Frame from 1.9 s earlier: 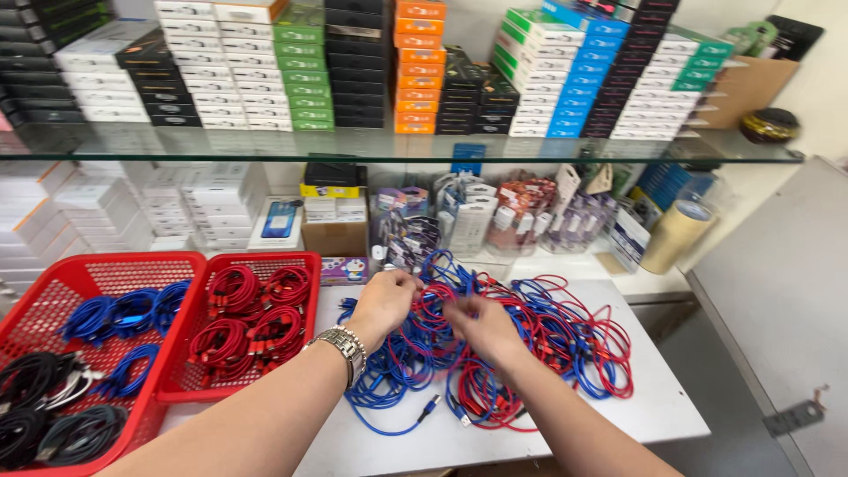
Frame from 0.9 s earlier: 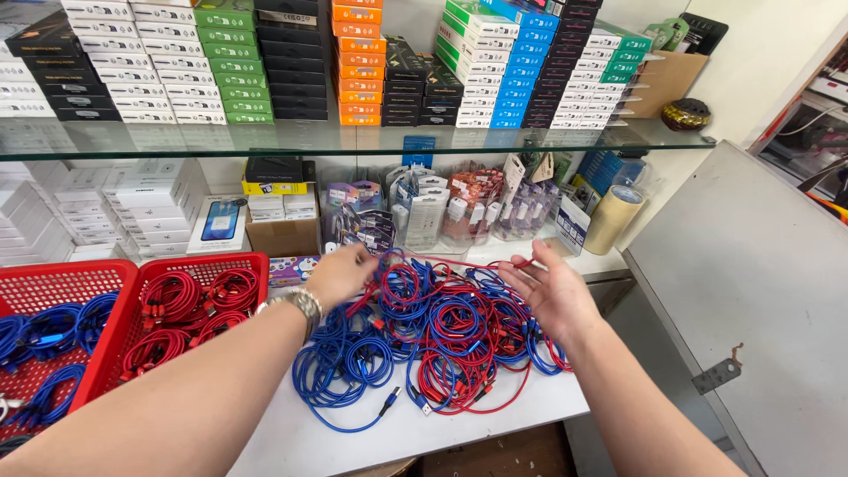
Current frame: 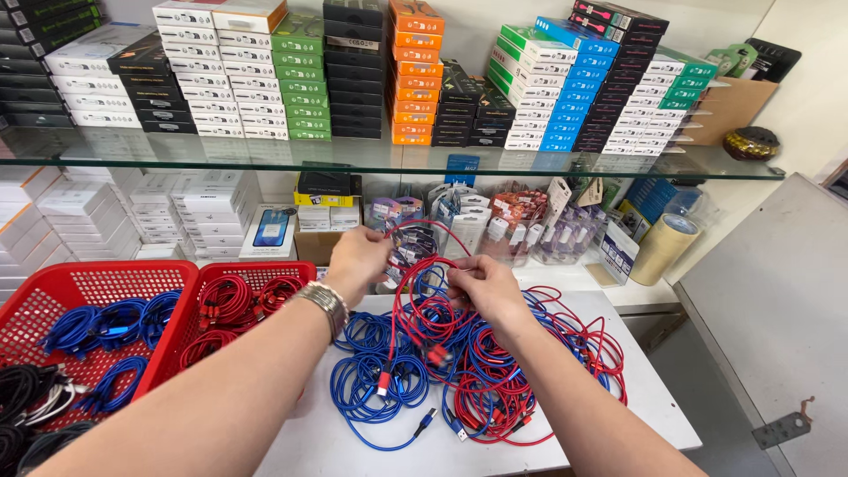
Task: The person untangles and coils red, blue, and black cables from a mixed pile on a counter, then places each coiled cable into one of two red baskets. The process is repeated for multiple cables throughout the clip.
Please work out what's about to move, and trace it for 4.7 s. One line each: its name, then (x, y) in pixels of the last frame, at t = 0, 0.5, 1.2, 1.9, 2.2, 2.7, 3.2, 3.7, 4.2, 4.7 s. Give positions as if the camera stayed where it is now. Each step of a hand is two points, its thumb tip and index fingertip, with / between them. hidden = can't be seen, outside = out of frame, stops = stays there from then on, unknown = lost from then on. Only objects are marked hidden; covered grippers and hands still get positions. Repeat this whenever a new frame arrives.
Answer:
red charging cable: (424, 294) (451, 320) (466, 298) (446, 273) (448, 278) (346, 250) (429, 261) (435, 254) (442, 259) (427, 246)
left hand: (395, 239)/(387, 240) (449, 264)/(449, 274) (477, 271)/(481, 241) (401, 246)/(408, 253) (472, 288)/(473, 298) (346, 236)/(353, 246) (447, 237)/(460, 248) (435, 254)/(434, 256) (467, 247)/(483, 246) (395, 212)/(403, 232)
right hand: (452, 273)/(453, 270) (459, 282)/(467, 303) (502, 264)/(499, 274) (513, 265)/(505, 280) (481, 243)/(467, 256) (529, 303)/(522, 322) (476, 291)/(482, 313) (585, 416)/(603, 423) (459, 273)/(445, 274) (524, 326)/(529, 304)

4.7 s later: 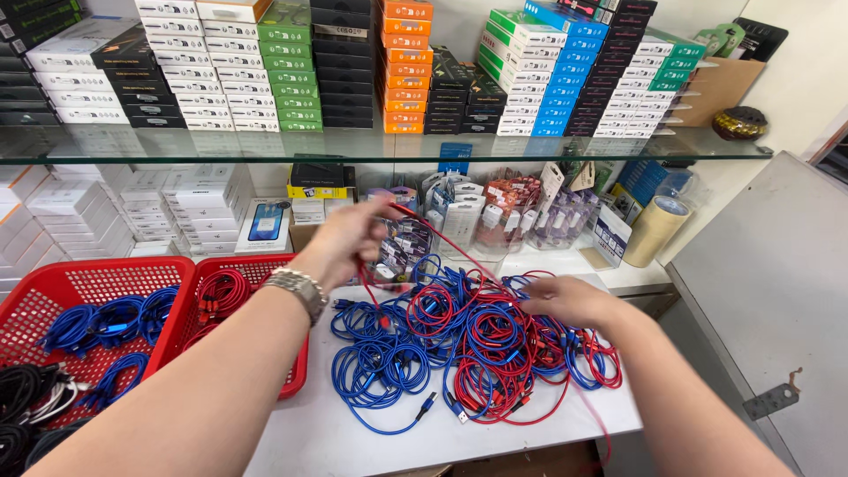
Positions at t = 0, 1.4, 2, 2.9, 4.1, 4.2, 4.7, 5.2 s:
red charging cable: (417, 232) (451, 244) (409, 251) (403, 259) (440, 281) (437, 280) (419, 247) (447, 251)
left hand: (384, 198)/(394, 218) (436, 244)/(435, 268) (411, 194)/(429, 200) (408, 204)/(426, 219) (444, 257)/(448, 287) (453, 252)/(458, 277) (429, 206)/(444, 224) (446, 204)/(451, 228)
right hand: (516, 308)/(521, 287) (508, 211)/(497, 222) (419, 297)/(404, 320) (415, 306)/(399, 326) (491, 242)/(477, 254) (497, 243)/(487, 256) (430, 304)/(413, 317) (499, 253)/(489, 260)

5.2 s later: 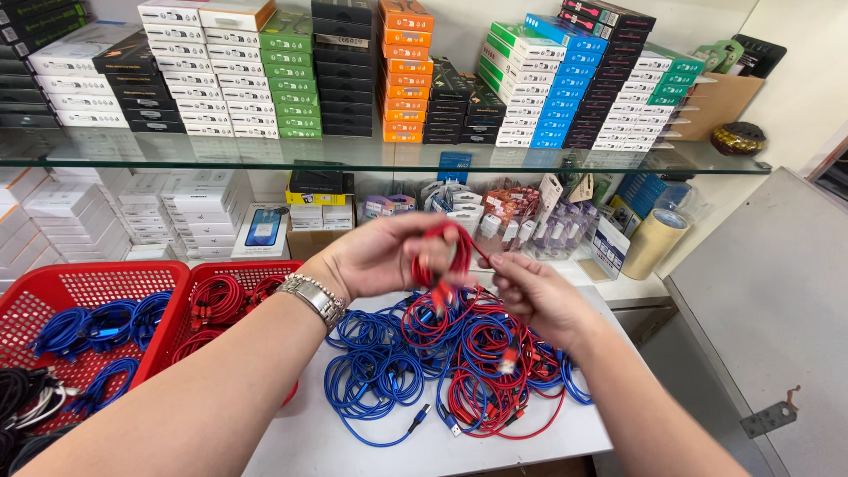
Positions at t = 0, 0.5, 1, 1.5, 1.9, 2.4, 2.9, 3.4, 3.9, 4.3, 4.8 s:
red charging cable: (444, 258) (424, 262) (431, 283) (442, 288) (441, 281) (416, 283) (292, 299) (223, 335) (227, 340) (208, 340) (208, 340)
left hand: (442, 212)/(447, 237) (431, 243)/(428, 258) (432, 246)/(441, 269) (436, 287)/(422, 254) (429, 274)/(431, 251) (407, 266)/(409, 261) (267, 299)/(251, 278) (169, 344)/(160, 339) (176, 354)/(185, 350) (245, 310)/(236, 308) (416, 305)/(409, 304)
right hand: (496, 262)/(486, 268) (434, 286)/(430, 272) (461, 273)/(455, 277) (461, 277)/(471, 274) (449, 283)/(453, 254) (438, 273)/(429, 279) (306, 285)/(305, 282) (217, 312)/(218, 311) (210, 314)/(215, 308) (263, 301)/(263, 304) (460, 308)/(458, 309)

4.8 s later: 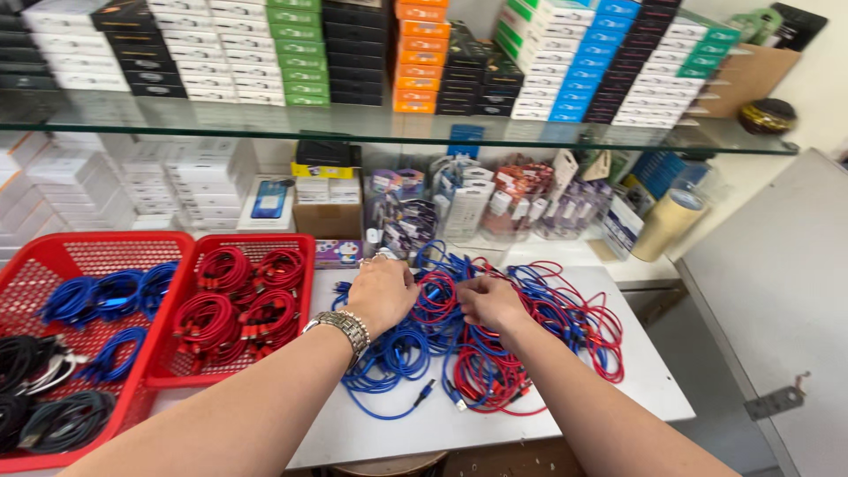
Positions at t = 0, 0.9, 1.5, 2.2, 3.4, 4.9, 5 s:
blue charging cable: (387, 347) (372, 321) (420, 273) (430, 279) (443, 263) (456, 243) (453, 230)
left hand: (413, 287)/(407, 285) (369, 286)/(368, 305) (415, 259)/(413, 271) (437, 276)/(423, 288) (445, 273)/(433, 285) (407, 259)/(405, 270) (406, 271)/(401, 281)
right hand: (459, 290)/(456, 290) (416, 351)/(415, 349) (519, 244)/(542, 235) (459, 247)/(461, 241) (489, 236)/(481, 241) (529, 230)/(515, 239) (533, 227)/(519, 236)

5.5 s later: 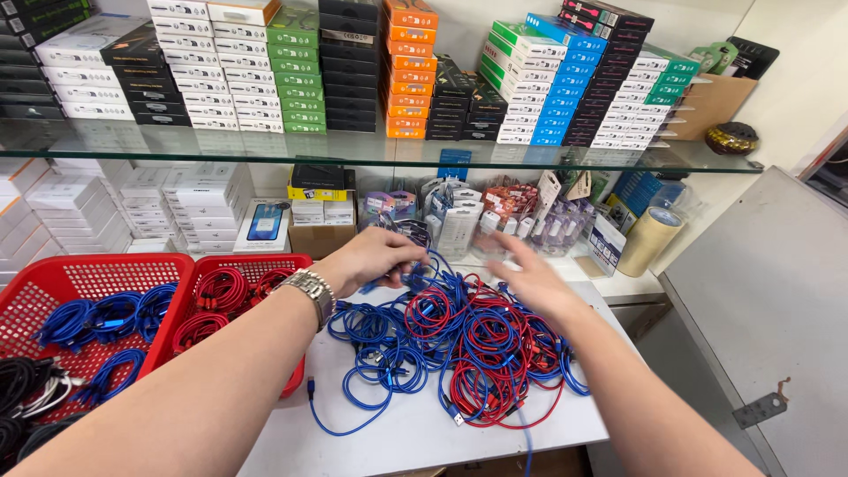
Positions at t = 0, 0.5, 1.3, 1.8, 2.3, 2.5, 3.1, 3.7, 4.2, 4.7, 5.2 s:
blue charging cable: (424, 265) (433, 261) (411, 242) (429, 276) (373, 270) (406, 280) (444, 258) (427, 310) (404, 261) (433, 288) (407, 305)
left hand: (420, 252)/(425, 264) (410, 260)/(406, 291) (395, 206)/(421, 222) (426, 288)/(437, 309) (384, 204)/(401, 215) (403, 259)/(411, 276) (443, 200)/(457, 218) (444, 275)/(440, 304) (424, 216)/(435, 234) (433, 236)/(439, 258) (413, 289)/(398, 306)
right hand: (491, 267)/(498, 239) (482, 259)/(474, 274) (479, 247)/(465, 257) (518, 218)/(511, 225) (393, 337)/(374, 361) (464, 270)/(441, 288) (438, 304)/(421, 319) (494, 259)/(485, 271) (417, 319)/(396, 336) (470, 267)/(461, 278) (433, 300)/(422, 314)

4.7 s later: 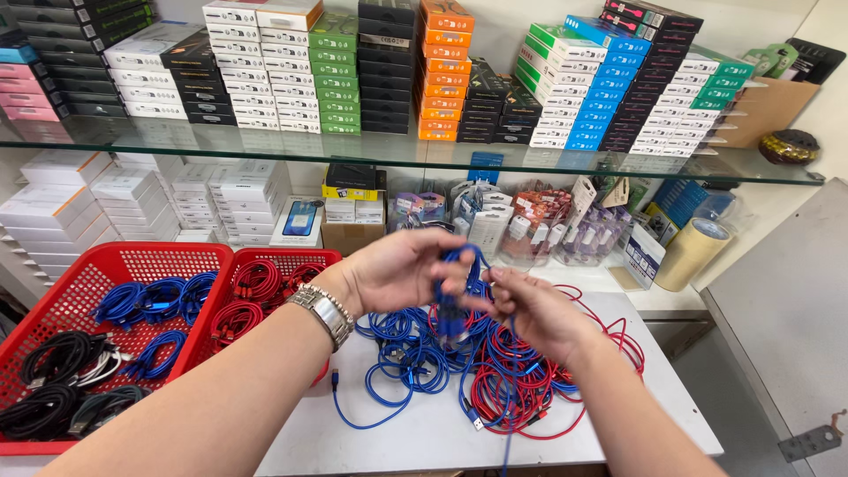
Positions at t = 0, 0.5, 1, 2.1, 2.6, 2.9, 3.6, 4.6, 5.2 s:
blue charging cable: (457, 289) (431, 304) (461, 254) (445, 265) (447, 310) (464, 310) (494, 305) (508, 312) (416, 278)
left hand: (459, 236)/(464, 259) (438, 289)/(421, 305) (448, 218)/(463, 232) (460, 221)/(471, 241) (467, 265)/(463, 296) (471, 267)/(482, 292) (487, 304)/(474, 291) (506, 304)/(504, 292) (392, 269)/(398, 262)
right hand: (496, 270)/(486, 280) (456, 301)/(445, 314) (475, 294)/(453, 292) (439, 314)/(420, 317) (472, 289)/(467, 276) (489, 295)/(489, 293) (513, 297)/(529, 294) (540, 308)/(529, 309) (441, 274)/(440, 270)

